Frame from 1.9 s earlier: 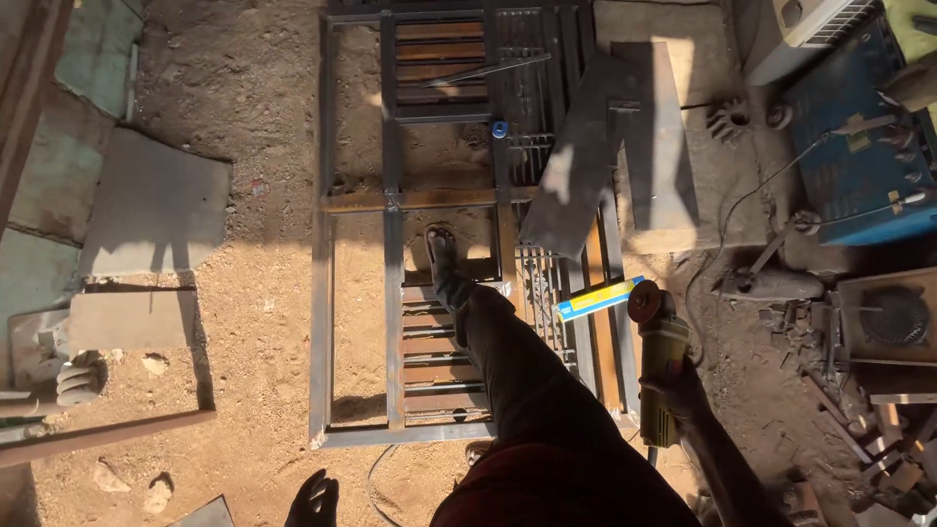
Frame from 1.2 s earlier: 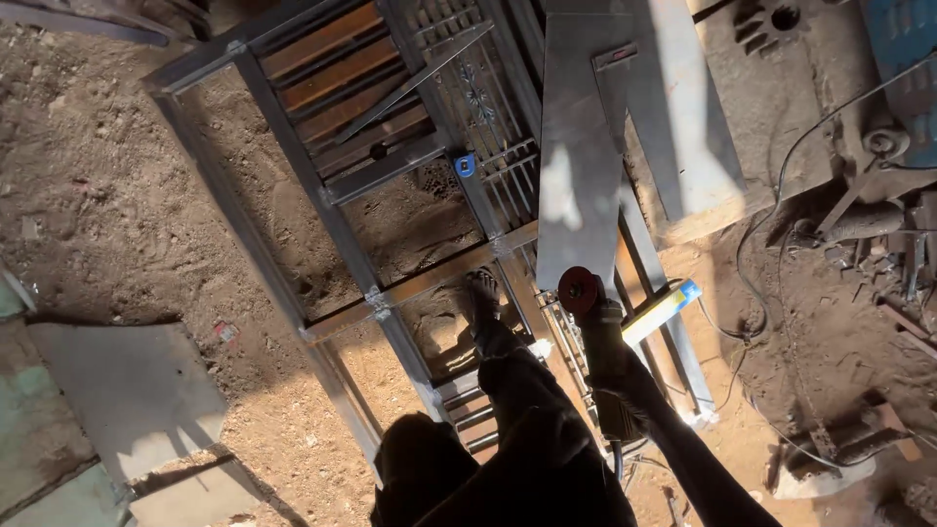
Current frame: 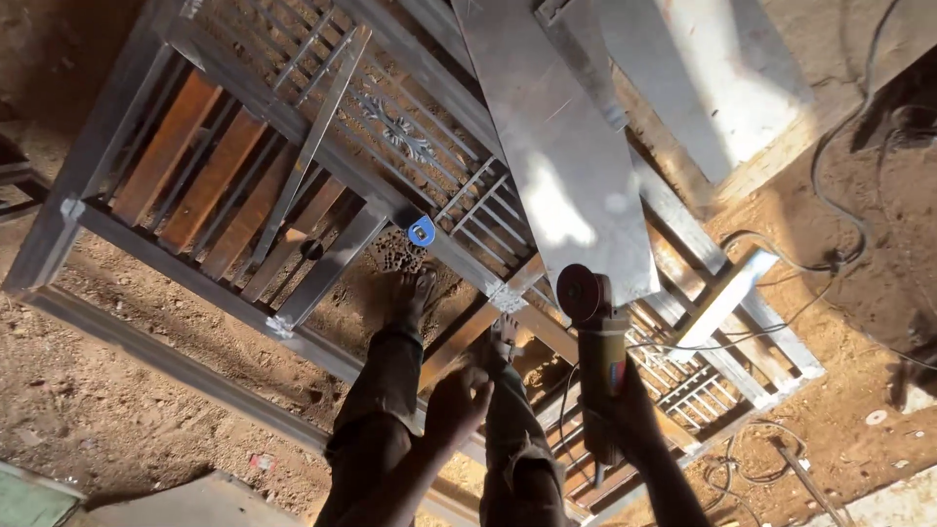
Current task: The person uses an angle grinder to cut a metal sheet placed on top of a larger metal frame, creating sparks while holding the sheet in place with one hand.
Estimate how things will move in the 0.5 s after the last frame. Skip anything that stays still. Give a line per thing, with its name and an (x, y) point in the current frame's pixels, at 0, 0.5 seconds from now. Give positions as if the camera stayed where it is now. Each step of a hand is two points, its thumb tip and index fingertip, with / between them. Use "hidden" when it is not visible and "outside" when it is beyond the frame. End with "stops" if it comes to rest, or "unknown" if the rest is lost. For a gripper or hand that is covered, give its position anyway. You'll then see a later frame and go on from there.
yellow angle grinder with red disc: (600, 359) (608, 320)
long grey metal sheet: (556, 146) (580, 205)
left hand: (492, 382)/(485, 384) (537, 224)/(528, 225)
right hand: (582, 397)/(605, 355) (589, 351)/(611, 322)

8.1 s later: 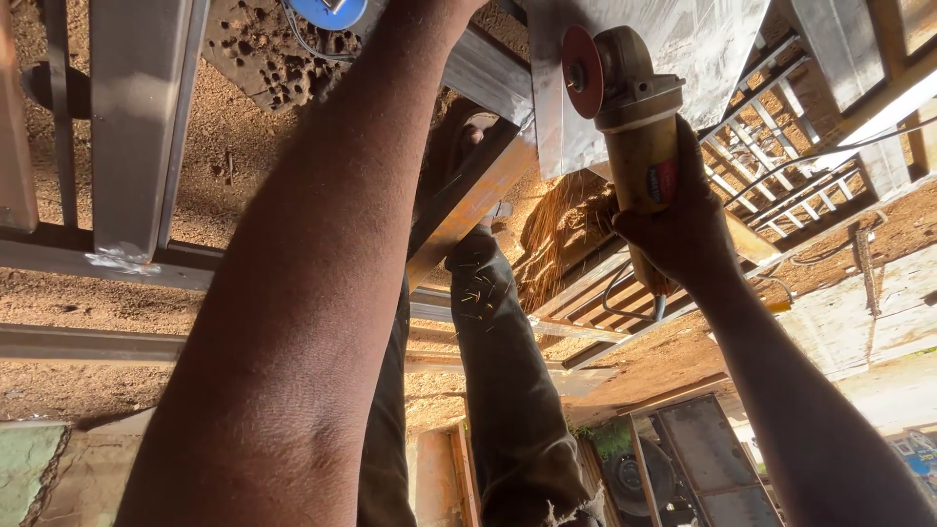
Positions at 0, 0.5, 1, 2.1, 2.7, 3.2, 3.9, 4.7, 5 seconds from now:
yellow angle grinder with red disc: (641, 154) (645, 131) (652, 112) (662, 53) (671, 4) outside outside outside outside
right hand: (614, 216)/(679, 116) (622, 200)/(685, 91) (629, 186)/(693, 67) (637, 145)/outside (640, 111)/outside (641, 83)/outside (648, 43)/outside outside outside

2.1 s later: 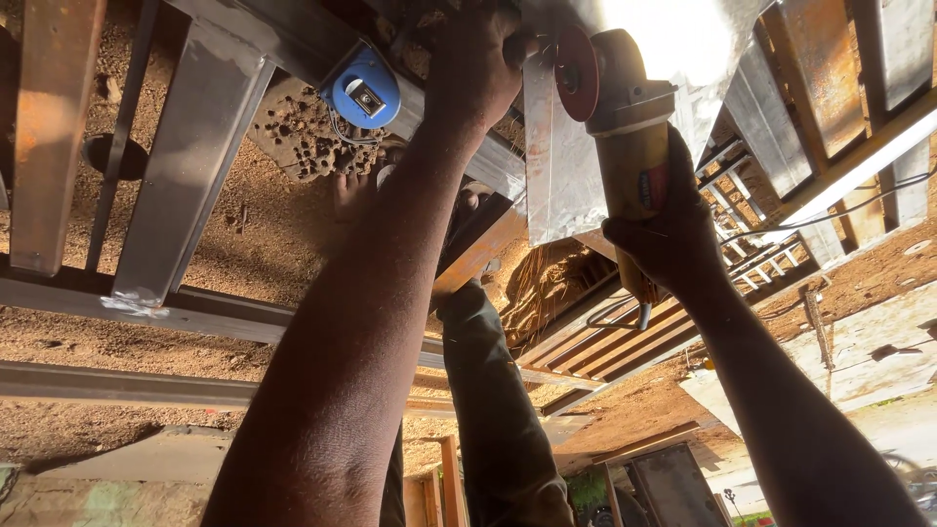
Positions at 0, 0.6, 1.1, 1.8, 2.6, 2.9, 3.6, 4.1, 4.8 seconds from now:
yellow angle grinder with red disc: (631, 158) (637, 125) (641, 101) (649, 67) (658, 26) (664, 6) outside outside outside
long grey metal sheet: (666, 51) (673, 17) outside outside outside outside outside outside outside
left hand: (534, 39)/(523, 36) (538, 43)/(530, 30) (532, 49)/(524, 38) (529, 53)/(523, 39) (531, 55)/(520, 33) (527, 62)/(523, 43) (534, 57)/(520, 50) (528, 65)/(517, 50) (536, 68)/(516, 57)
right hand: (611, 227)/(663, 123) (613, 202)/(671, 89) (614, 182)/(672, 63) (619, 155)/(686, 25) (623, 125)/outside (627, 110)/outside (634, 68)/outside (633, 44)/outside (655, 55)/outside

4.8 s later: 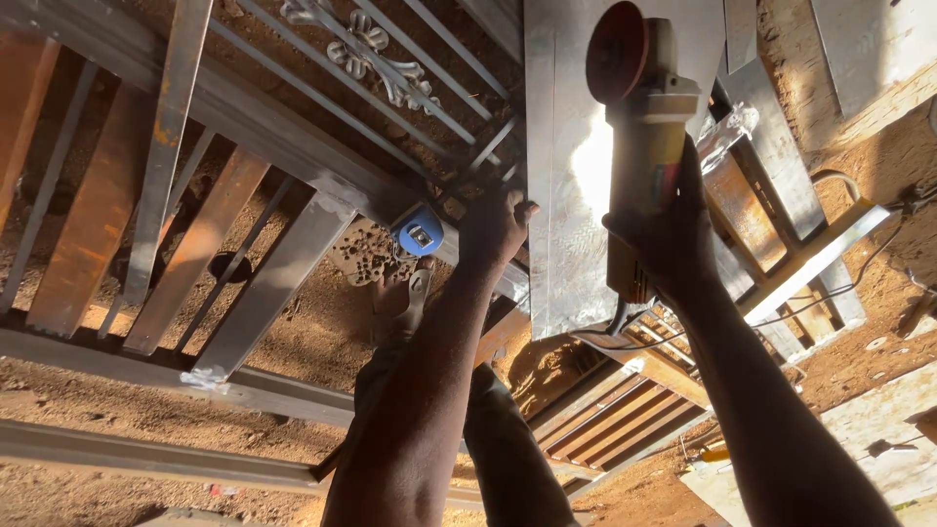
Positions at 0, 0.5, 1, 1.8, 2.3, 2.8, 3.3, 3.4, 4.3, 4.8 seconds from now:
yellow angle grinder with red disc: (647, 149) (632, 357) (731, 313) (672, 140) (659, 114) (654, 108) (655, 85) (653, 75) (660, 41) (663, 20)
long grey metal sheet: (593, 124) (647, 134) (647, 134) outside outside outside outside outside outside outside
left hand: (534, 207)/(518, 198) (402, 345)/(392, 345) (393, 407)/(390, 391) (506, 86)/(499, 88) (519, 65)/(519, 73) (523, 62)/(516, 74) (521, 67)/(514, 74) (522, 69)/(508, 82) (520, 70)/(514, 71) (516, 91)/(501, 71)
right hand: (610, 222)/(657, 133) (608, 421)/(651, 325) (709, 406)/(783, 262) (680, 216)/(709, 95) (663, 181)/(693, 67) (657, 172)/(688, 57) (657, 158)/(692, 34) (658, 152)/(690, 28) (666, 121)/outside (666, 100)/outside

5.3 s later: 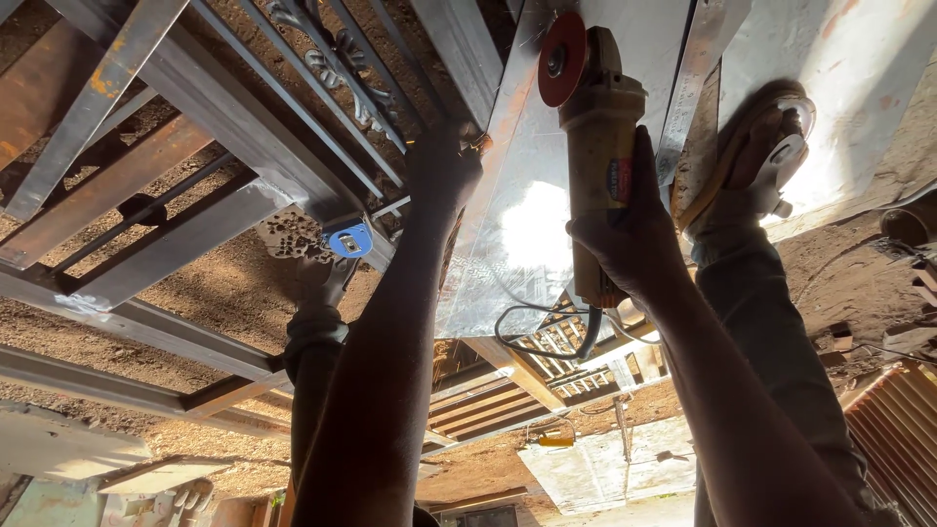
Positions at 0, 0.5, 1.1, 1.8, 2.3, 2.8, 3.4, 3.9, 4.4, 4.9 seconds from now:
yellow angle grinder with red disc: (600, 161) (612, 139) (619, 116) (632, 83) (647, 55) (657, 24) outside outside outside outside
long grey metal sheet: (622, 66) (559, 110) (558, 95) (565, 90) (574, 90) (576, 83) (587, 71) stops
left hand: (476, 149)/(463, 124) (476, 153)/(463, 126) (477, 149)/(476, 140) (467, 159)/(458, 136) (465, 159)/(458, 135) (483, 149)/(473, 138) stops
right hand: (577, 229)/(643, 128) (585, 214)/(654, 108) (589, 194)/(662, 83) (598, 165)/(677, 45) (607, 142)/(689, 17) (615, 118)/outside (630, 89)/outside (643, 53)/outside (658, 20)/outside (644, 49)/outside

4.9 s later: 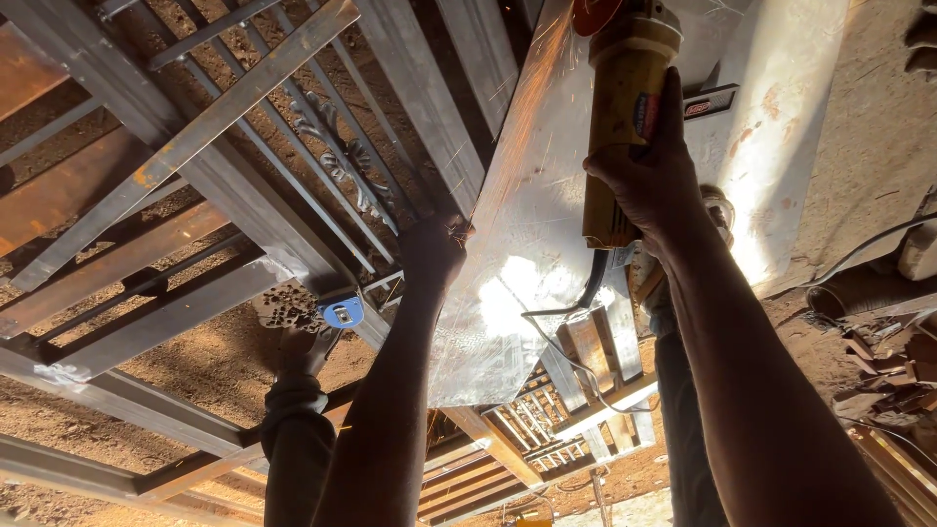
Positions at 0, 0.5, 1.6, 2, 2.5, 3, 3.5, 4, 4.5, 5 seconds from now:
yellow angle grinder with red disc: (627, 100) (600, 149) (562, 245) (549, 279) (565, 247) (560, 262) (552, 273) (552, 272) (560, 262) (562, 258)
long grey metal sheet: (556, 173) (542, 176) (522, 212) (569, 187) (523, 214) (521, 220) (572, 159) (575, 164) (579, 155) (581, 155)
right hand: (595, 167)/(674, 67) (572, 218)/(636, 123) (540, 302)/(593, 221) (531, 329)/(576, 251) (540, 299)/(583, 219) (540, 313)/(591, 234) (532, 322)/(581, 247) (532, 318)/(580, 241) (540, 313)/(579, 235) (541, 306)/(594, 223)

